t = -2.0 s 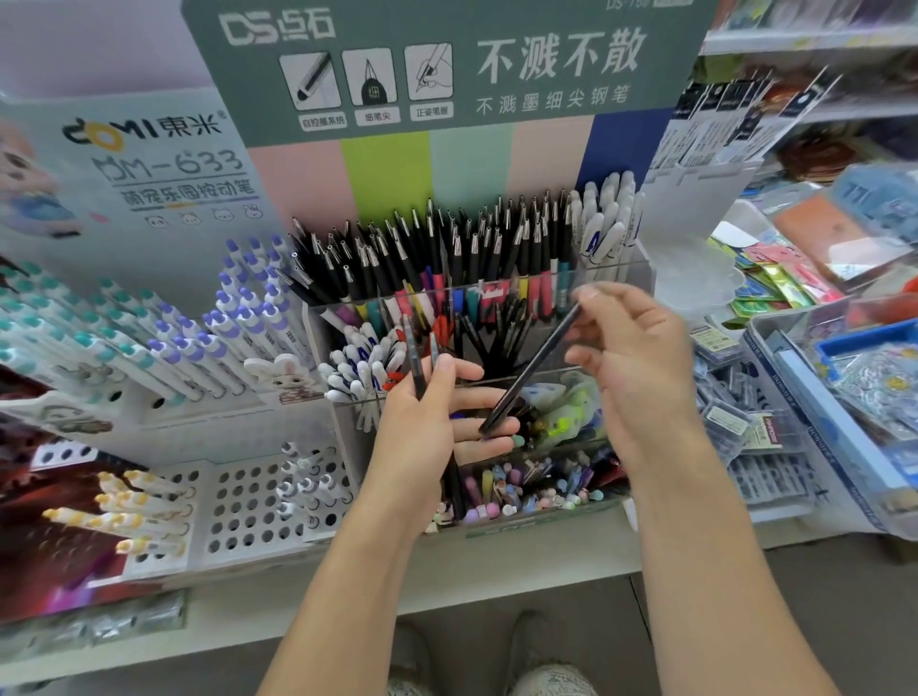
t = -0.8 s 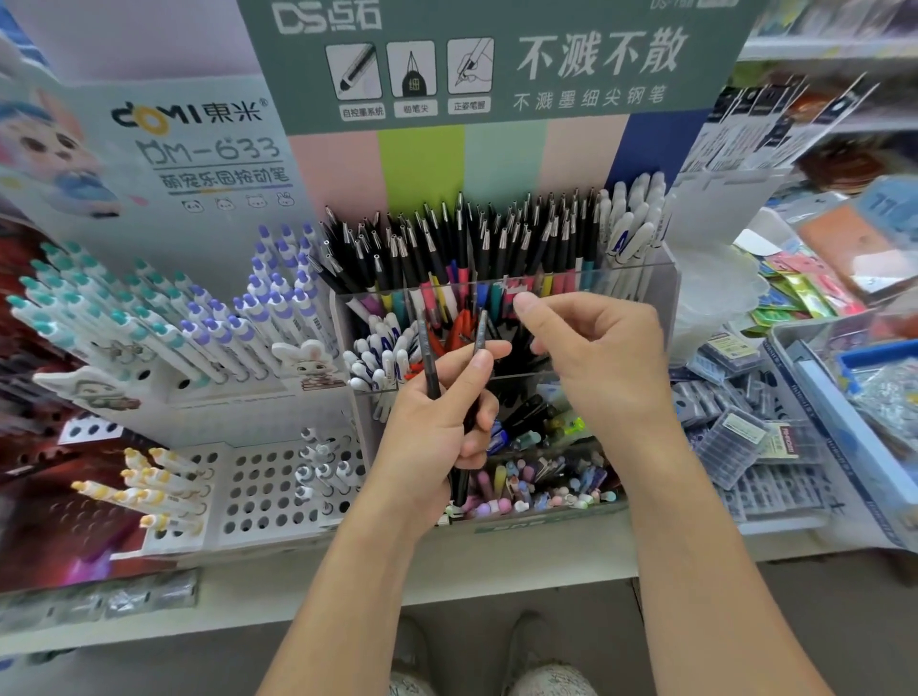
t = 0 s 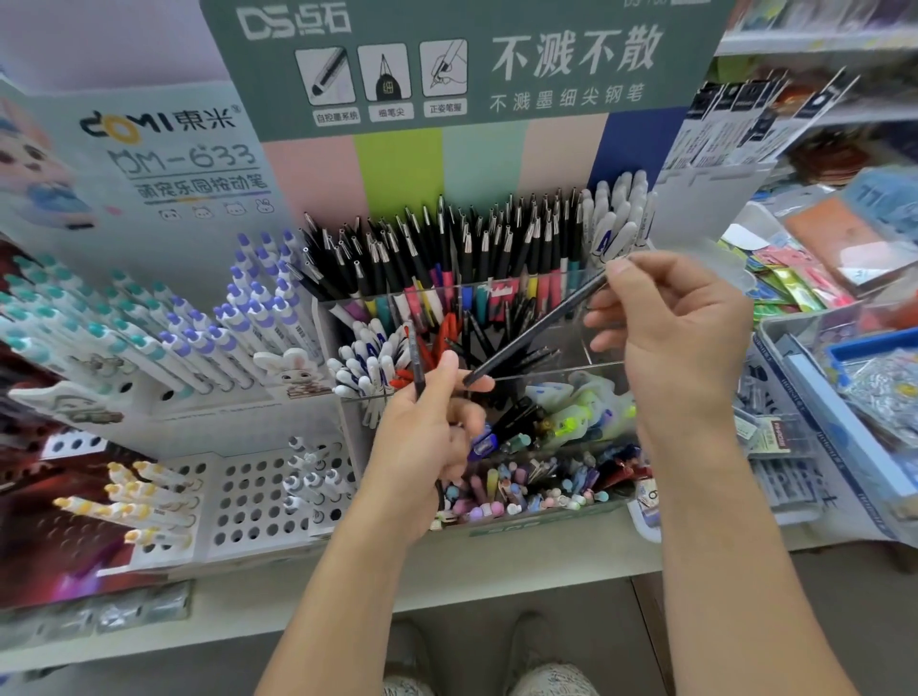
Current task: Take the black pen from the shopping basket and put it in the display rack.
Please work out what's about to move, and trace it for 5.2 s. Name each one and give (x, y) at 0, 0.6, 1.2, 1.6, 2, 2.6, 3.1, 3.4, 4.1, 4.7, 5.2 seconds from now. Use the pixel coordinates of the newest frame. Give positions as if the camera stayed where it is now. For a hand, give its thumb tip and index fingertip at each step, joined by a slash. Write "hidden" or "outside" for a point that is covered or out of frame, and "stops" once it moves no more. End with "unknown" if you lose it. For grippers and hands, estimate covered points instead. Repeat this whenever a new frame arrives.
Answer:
black pen: (538, 329) (495, 348) hidden hidden hidden hidden hidden hidden hidden hidden hidden
black pen: (420, 385) (422, 409) (508, 366) (546, 312) hidden hidden hidden hidden hidden hidden hidden
left hand: (453, 357)/(486, 391) (421, 375)/(441, 394) (508, 367)/(520, 376) (485, 376)/(457, 357) (478, 360)/(437, 316) (465, 366)/(474, 346) (476, 397)/(459, 356) (571, 450)/(572, 439) outside outside outside
right hand: (613, 268)/(606, 273) (502, 326)/(501, 325) (515, 334)/(508, 352) (584, 271)/(566, 302) (528, 322)/(581, 280) (475, 355)/(495, 301) (486, 383)/(494, 321) (618, 445)/(632, 418) outside outside outside

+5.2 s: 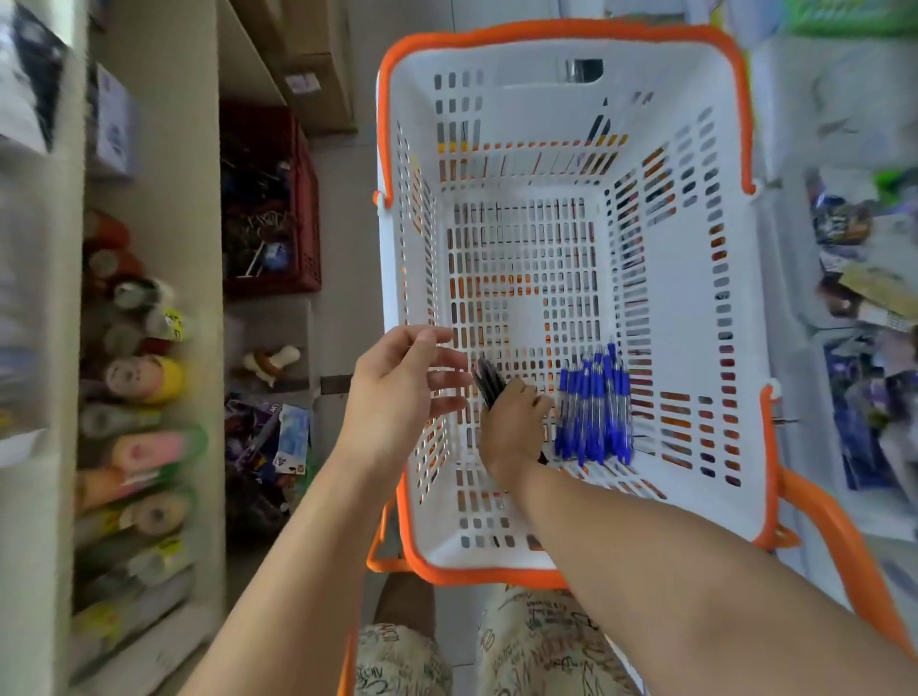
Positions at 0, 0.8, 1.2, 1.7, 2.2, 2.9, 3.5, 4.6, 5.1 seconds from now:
bunch of black pens: (499, 399) (553, 381) (520, 427) (526, 399) outside hidden hidden hidden outside
left hand: (421, 335)/(452, 339) (410, 334)/(454, 350) (419, 349)/(459, 364) (433, 403)/(438, 402) outside unknown
right hand: (495, 406)/(516, 389) (539, 379)/(535, 374) (500, 431)/(495, 429) (499, 413)/(494, 408) outside unknown

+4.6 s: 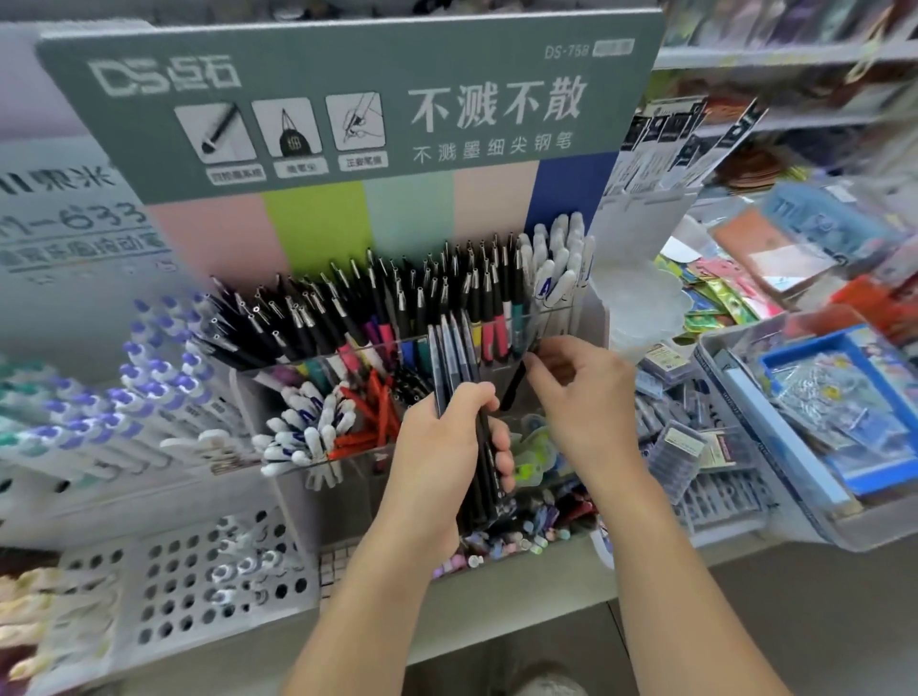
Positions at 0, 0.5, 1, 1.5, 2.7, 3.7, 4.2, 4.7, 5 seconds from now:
bunch of black pens: (466, 416) (482, 428) (470, 428) (465, 424) (469, 429) (467, 426) (477, 422) (448, 418) (456, 424)
black pen: hidden hidden (545, 395) (527, 379) hidden hidden hidden hidden hidden
black pen: hidden hidden hidden hidden (548, 378) (529, 370) hidden hidden hidden
black pen: hidden hidden hidden hidden hidden hidden (518, 410) (572, 345) (529, 372)
left hand: (490, 389)/(494, 407) (512, 397)/(515, 409) (506, 395)/(518, 408) (492, 385)/(495, 407) (502, 397)/(516, 405) (497, 391)/(495, 404) (512, 384)/(519, 384) (474, 382)/(464, 364) (491, 389)/(487, 388)
right hand: (531, 350)/(525, 353) (550, 339)/(553, 345) (572, 322)/(554, 332) (536, 360)/(539, 346) (554, 323)/(552, 336) (547, 350)/(567, 347) (527, 347)/(518, 373) (596, 318)/(591, 326) (527, 370)/(537, 356)

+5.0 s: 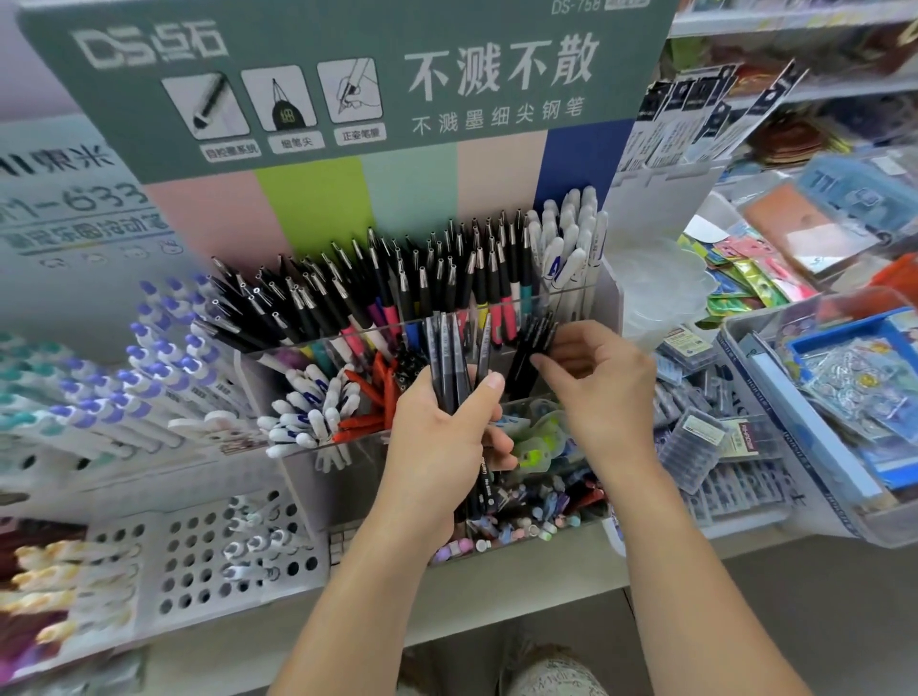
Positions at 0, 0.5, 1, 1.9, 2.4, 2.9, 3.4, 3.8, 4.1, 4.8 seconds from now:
bunch of black pens: (459, 409) (473, 413) (460, 411) (465, 410) (475, 417) (439, 410) (460, 407) (479, 401) (453, 399) (455, 404)
black pen: hidden hidden (550, 376) (537, 356) hidden hidden hidden hidden hidden hidden
black pen: hidden hidden hidden hidden (509, 428) (547, 345) hidden hidden hidden hidden
black pen: hidden hidden hidden hidden hidden hidden hidden (508, 399) (570, 354) (539, 363)
left hand: (495, 374)/(492, 373) (512, 379)/(505, 384) (483, 357)/(489, 364) (493, 365)/(494, 377) (511, 369)/(523, 380) (466, 364)/(473, 378) (486, 363)/(495, 375) (513, 359)/(527, 388) (475, 352)/(488, 373) (480, 367)/(487, 366)
right hand: (536, 354)/(546, 340) (555, 305)/(554, 333) (580, 307)/(569, 315) (545, 344)/(569, 330) (519, 356)/(515, 381) (569, 312)/(569, 310) (536, 343)/(573, 311) (514, 345)/(507, 363) (619, 289)/(609, 298) (549, 349)/(564, 332)

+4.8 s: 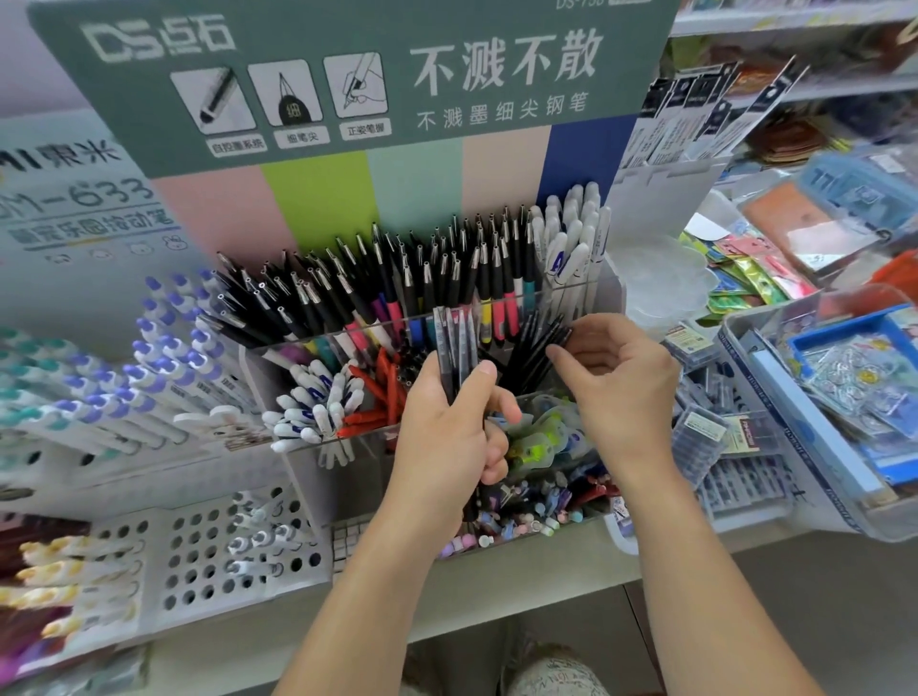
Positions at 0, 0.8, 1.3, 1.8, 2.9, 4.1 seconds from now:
bunch of black pens: (459, 399) (471, 408) (443, 403) (455, 404) (430, 398) hidden
black pen: hidden (522, 406) (553, 350) hidden hidden hidden
left hand: (484, 362)/(491, 361) (502, 363)/(528, 373) (445, 362)/(481, 375) (479, 360)/(484, 381) (435, 377)/(478, 366) (480, 373)/(520, 392)
right hand: (552, 345)/(567, 328) (539, 336)/(538, 351) (569, 329)/(580, 315) (538, 357)/(567, 333) (561, 331)/(561, 320) (581, 318)/(580, 324)

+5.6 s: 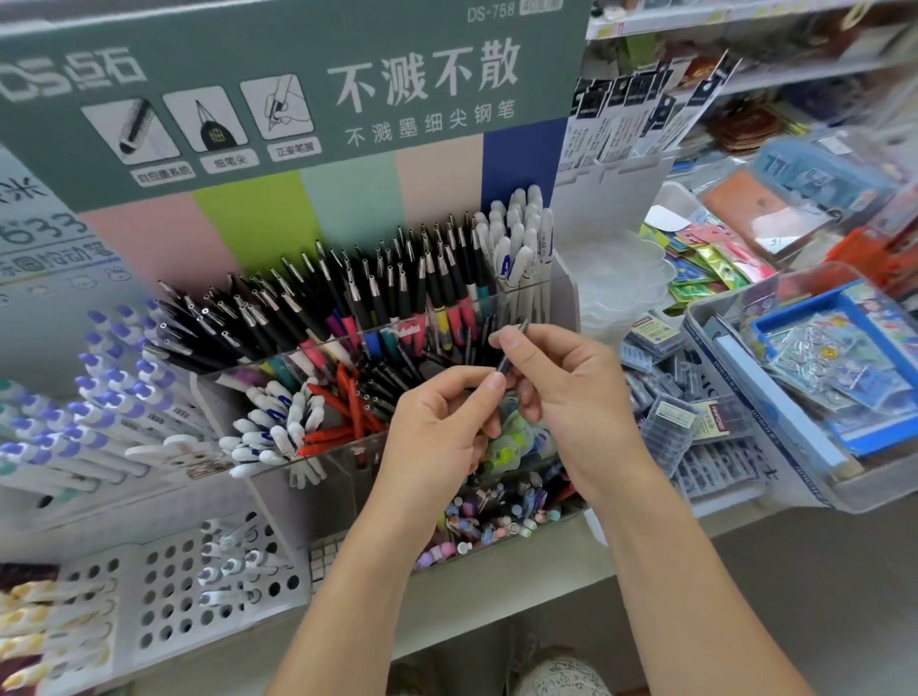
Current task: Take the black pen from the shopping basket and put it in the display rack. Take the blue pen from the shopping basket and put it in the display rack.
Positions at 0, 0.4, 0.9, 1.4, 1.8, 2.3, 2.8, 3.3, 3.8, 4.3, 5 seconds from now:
black pen: (496, 380) (537, 313) hidden hidden hidden hidden hidden hidden hidden hidden hidden
left hand: (497, 377)/(515, 383) (431, 344)/(457, 335) (422, 347)/(440, 327) (445, 352)/(441, 331) (441, 401)/(453, 364) outside outside outside outside outside outside
right hand: (505, 335)/(494, 353) (576, 283)/(577, 266) (487, 365)/(488, 335) (459, 388)/(459, 336) (486, 396)/(501, 334) outside outside outside outside outside outside

